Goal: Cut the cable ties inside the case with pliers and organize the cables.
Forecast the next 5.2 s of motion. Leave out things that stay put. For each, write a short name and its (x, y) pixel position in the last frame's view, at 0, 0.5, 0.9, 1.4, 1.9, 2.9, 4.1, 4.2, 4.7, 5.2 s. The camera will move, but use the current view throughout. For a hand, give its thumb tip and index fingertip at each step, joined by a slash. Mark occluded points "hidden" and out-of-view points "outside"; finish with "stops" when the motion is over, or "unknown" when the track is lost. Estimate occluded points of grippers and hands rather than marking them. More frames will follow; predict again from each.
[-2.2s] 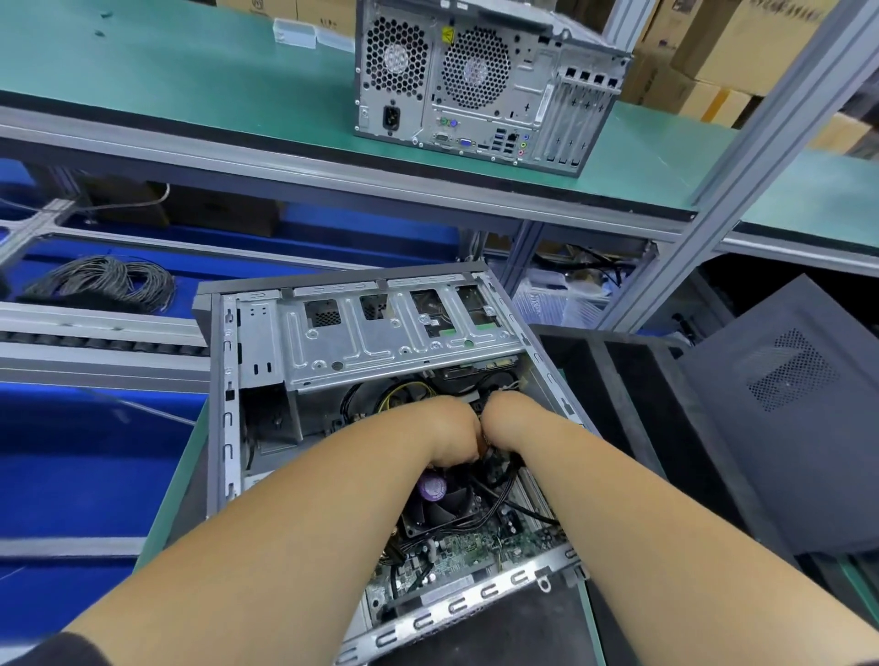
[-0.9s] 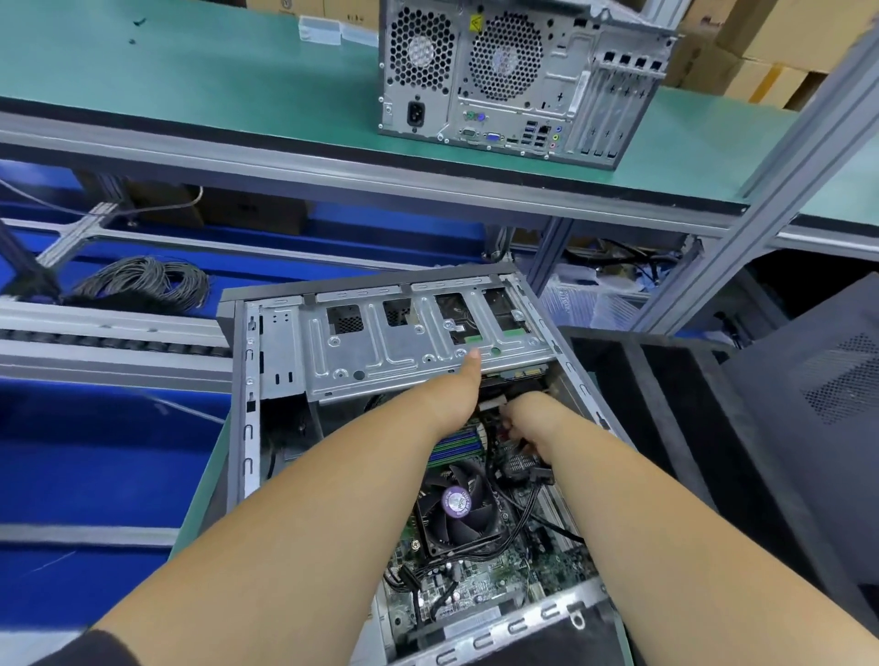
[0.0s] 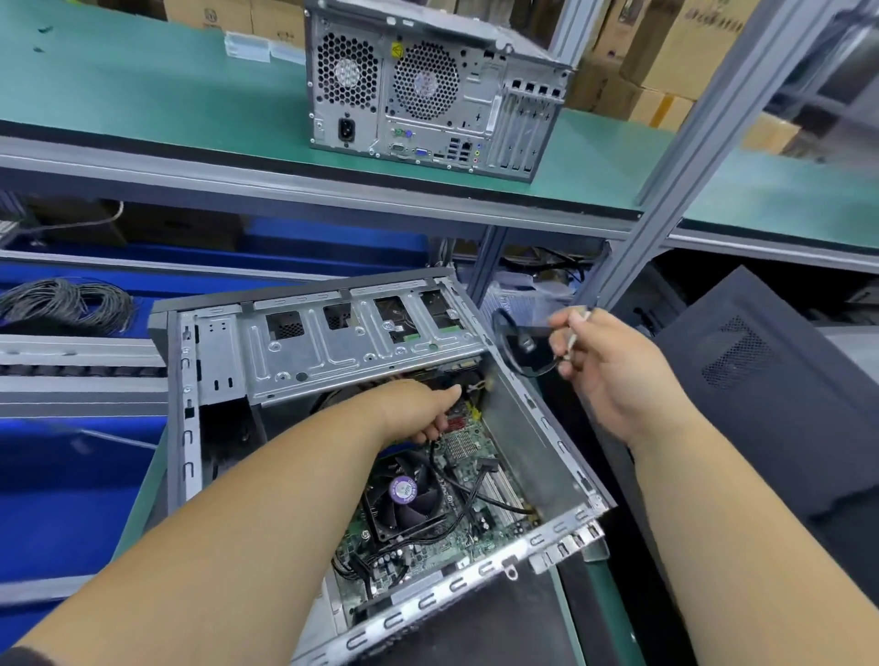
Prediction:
short black SATA cable: (529, 346) (584, 393) (555, 452) stops
black SATA power cable with white plug: (446, 519) (446, 519) (446, 519) (446, 487) (442, 456) (432, 424) (375, 437) (380, 411) (378, 405) (363, 406)
left hand: (461, 387)/(444, 432) (500, 399)/(488, 410) (489, 436)/(486, 446) (440, 474)/(446, 465) (431, 453)/(431, 444) (394, 472)/(442, 471) (355, 467)/(384, 420) (313, 489)/(373, 440) (354, 434)/(335, 429) (308, 449)/(308, 444)
right hand: (569, 317)/(549, 326) (606, 381)/(598, 388) (571, 410)/(573, 388) (531, 357)/(517, 342) (486, 401)/(467, 407) (455, 404)/(480, 418) (431, 420)/(407, 422) (413, 409)/(398, 412) (395, 409)/(390, 399) (379, 411)/(373, 400)

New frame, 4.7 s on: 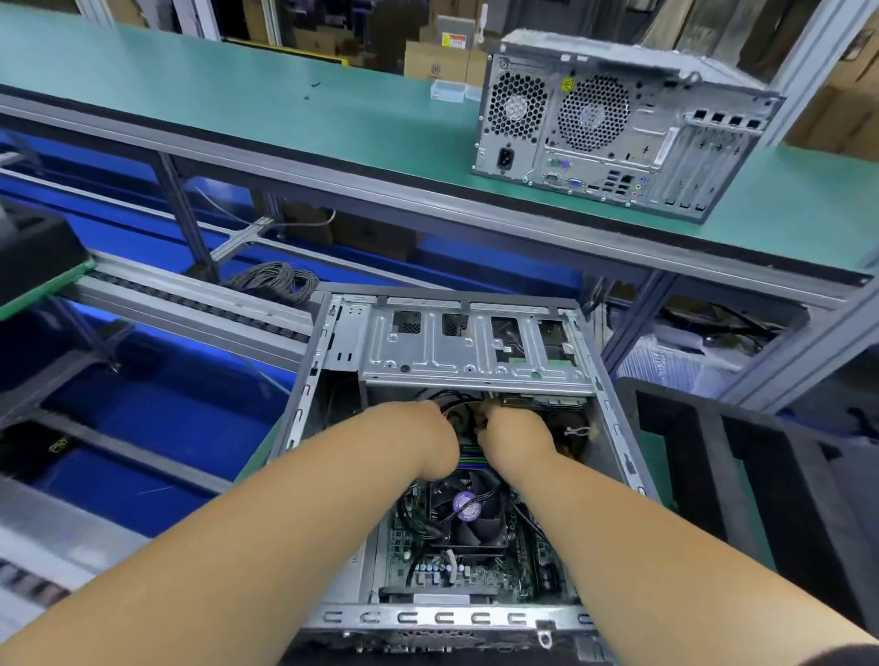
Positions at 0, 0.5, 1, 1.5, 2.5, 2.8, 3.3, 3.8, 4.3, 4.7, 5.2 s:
black SATA power cable with white plug: (470, 419) (459, 416) (459, 417) (465, 418) (423, 429) (411, 405) (515, 378) (679, 428) (793, 503) (835, 532) (751, 527)
left hand: (436, 436)/(423, 427) (396, 436)/(399, 433) (407, 420)/(400, 438) (415, 423)/(413, 441) (427, 414)/(414, 437) (405, 382)/(406, 404) (496, 417)/(493, 375) (668, 419)/(656, 424) (776, 474)/(805, 494) (779, 466)/(808, 487) (767, 480)/(709, 459)
right hand: (486, 429)/(485, 418) (471, 427)/(470, 414) (479, 423)/(478, 405) (478, 419)/(476, 408) (398, 432)/(411, 440) (412, 396)/(396, 426) (491, 343)/(457, 368) (720, 327)/(663, 381) (798, 556)/(794, 557) (844, 556)/(782, 505) (715, 505)/(715, 504)

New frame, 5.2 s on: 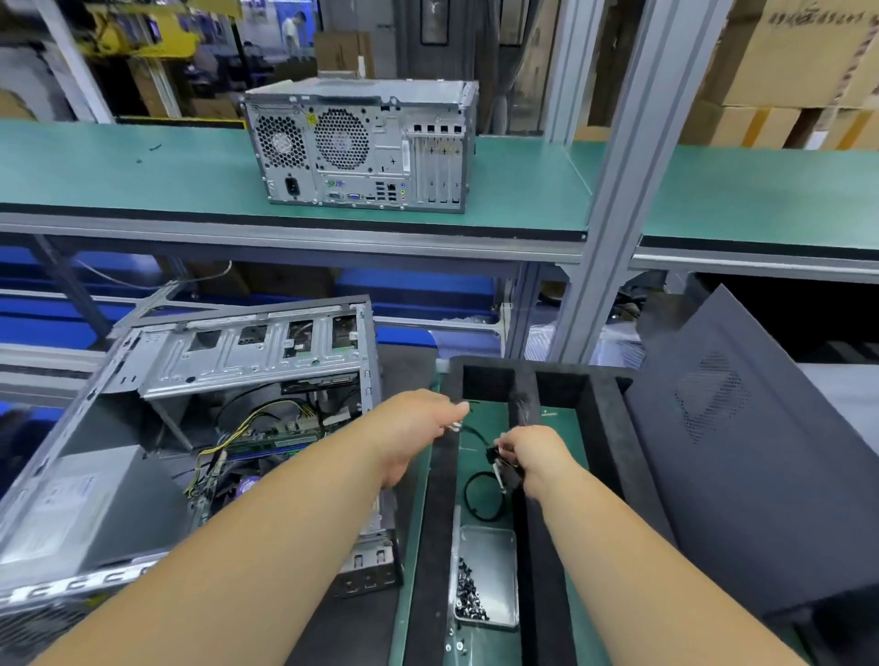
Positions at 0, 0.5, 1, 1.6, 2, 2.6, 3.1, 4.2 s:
black SATA power cable with white plug: (492, 449) (455, 438) (474, 440) (474, 478) (480, 482) hidden hidden hidden
left hand: (465, 402)/(452, 400) (347, 356)/(374, 357) (309, 368)/(336, 367) (309, 366)/(334, 363) (257, 368)/(283, 365) (232, 418)/(252, 422) (337, 431)/(343, 434) (378, 434)/(368, 437)
right hand: (497, 444)/(495, 442) (477, 457)/(483, 454) (429, 443)/(441, 437) (474, 443)/(473, 444) (470, 486)/(478, 487) (345, 365)/(332, 368) (369, 387)/(362, 370) (384, 387)/(390, 375)

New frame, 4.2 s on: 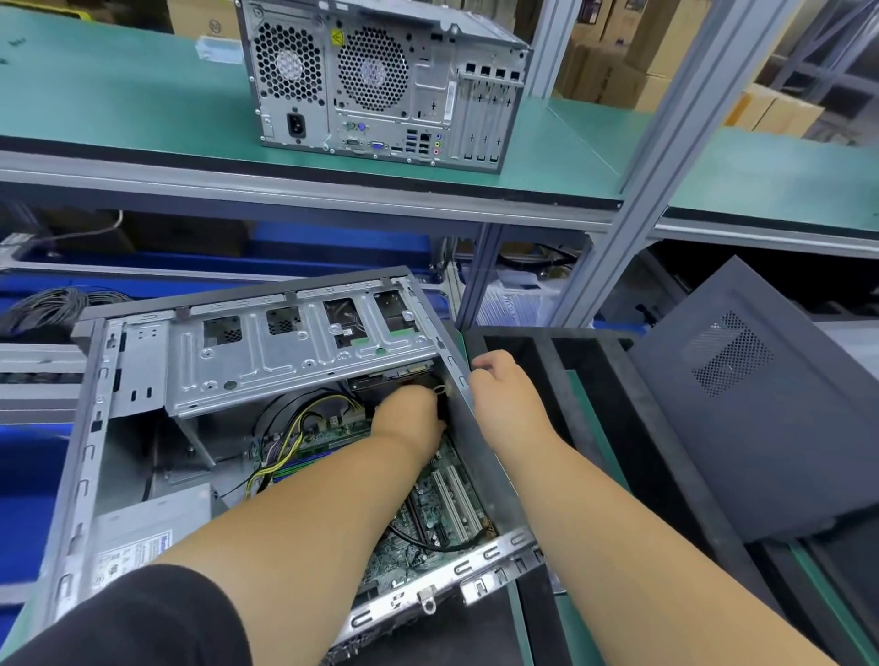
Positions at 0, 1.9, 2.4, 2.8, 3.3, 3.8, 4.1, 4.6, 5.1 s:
right hand: (479, 375)/(471, 359) (458, 381)/(437, 373) (415, 463)/(420, 457) unknown

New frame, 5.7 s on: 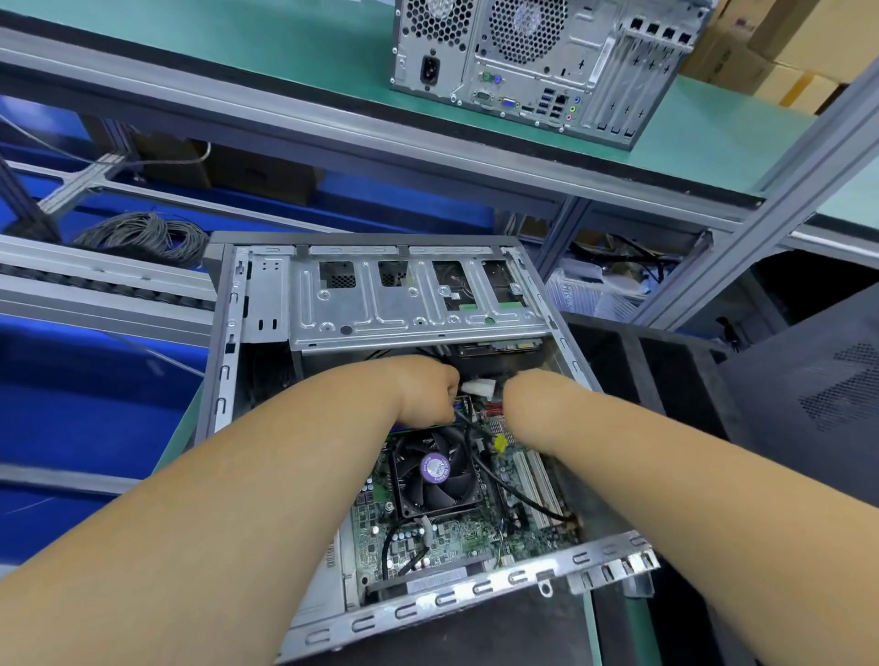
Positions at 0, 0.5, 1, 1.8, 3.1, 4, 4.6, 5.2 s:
left hand: (449, 411)/(445, 406) (448, 410)/(442, 405) (443, 412)/(440, 404) (447, 403)/(442, 401) (407, 390)/(401, 399) (406, 392)/(419, 370) (424, 393)/(422, 381) (419, 373)/(414, 366)
right hand: (529, 426)/(510, 420) (567, 501)/(564, 501) (555, 498)/(563, 495) (532, 487)/(540, 485) (465, 390)/(451, 369) (437, 395)/(453, 400) (475, 385)/(466, 377) (461, 368)/(454, 367)

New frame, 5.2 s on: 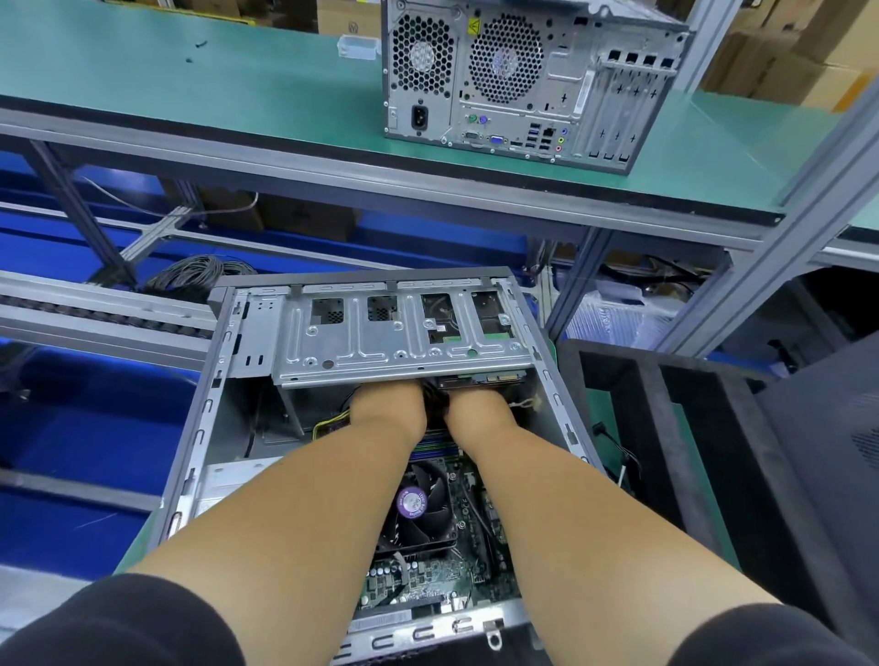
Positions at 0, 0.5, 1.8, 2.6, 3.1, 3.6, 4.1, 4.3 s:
bundle of black and yellow case wires: (434, 402) (435, 406) (438, 406) (410, 396) (421, 396) (419, 395) (421, 397) (424, 402)
left hand: (412, 404)/(409, 398) (408, 396)/(412, 398) (408, 405)/(418, 404) (371, 462)/(397, 411) (387, 446)/(403, 409) (379, 445)/(400, 412) (379, 436)/(397, 415) (378, 429)/(398, 413)
right hand: (454, 399)/(450, 398) (453, 401)/(443, 397) (452, 407)/(444, 411) (424, 402)/(450, 413) (423, 403)/(443, 399) (415, 408)/(447, 404) (422, 409)/(448, 410) (444, 412)/(447, 401)

